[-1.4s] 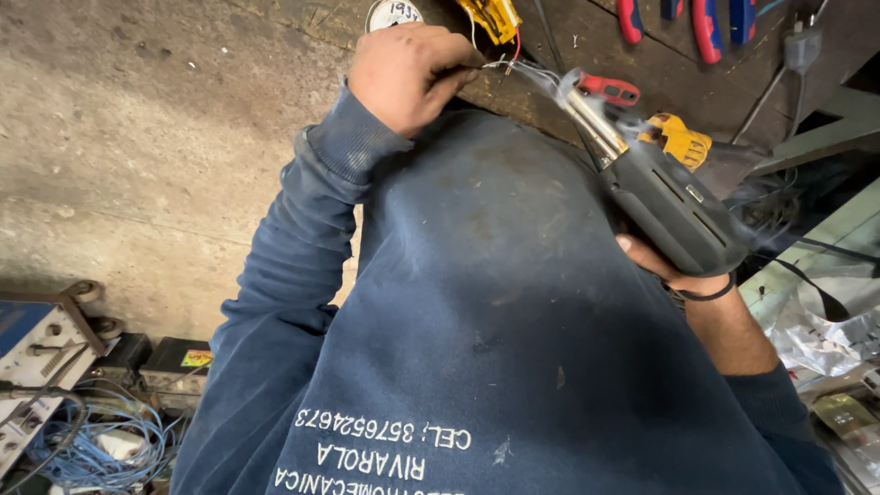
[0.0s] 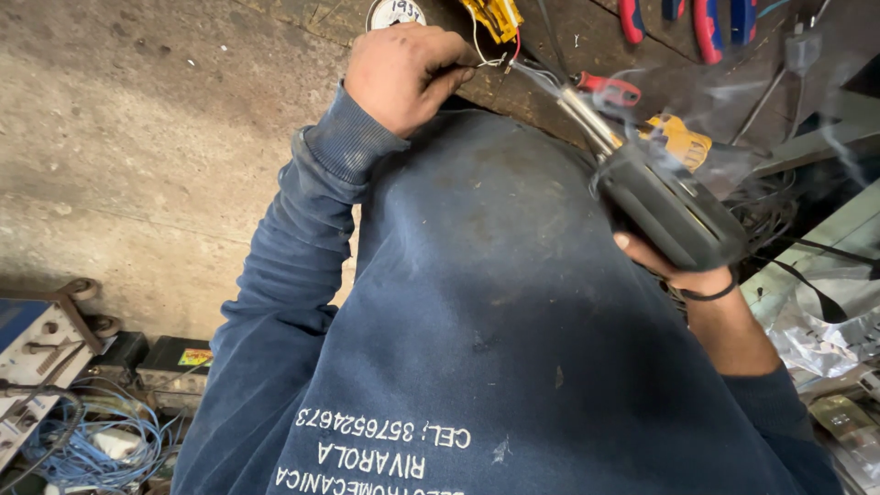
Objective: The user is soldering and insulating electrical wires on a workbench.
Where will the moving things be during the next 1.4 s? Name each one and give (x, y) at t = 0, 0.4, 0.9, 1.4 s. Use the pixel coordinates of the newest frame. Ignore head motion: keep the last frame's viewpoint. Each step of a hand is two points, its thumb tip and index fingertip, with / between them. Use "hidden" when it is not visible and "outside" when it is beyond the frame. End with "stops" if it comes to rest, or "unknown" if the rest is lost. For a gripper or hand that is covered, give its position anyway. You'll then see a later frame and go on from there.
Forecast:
black soldering gun: (661, 195) (680, 221) (742, 237) outside
piece of solder wire: (488, 63) (490, 53) (492, 43) (512, 49)
left hand: (467, 72)/(467, 60) (467, 64)/(460, 53) (472, 58)/(457, 47) (493, 60)/(477, 55)
right hand: (616, 232)/(630, 184) (663, 271)/(672, 225) (662, 245)/(682, 213) (838, 209)/(811, 121)

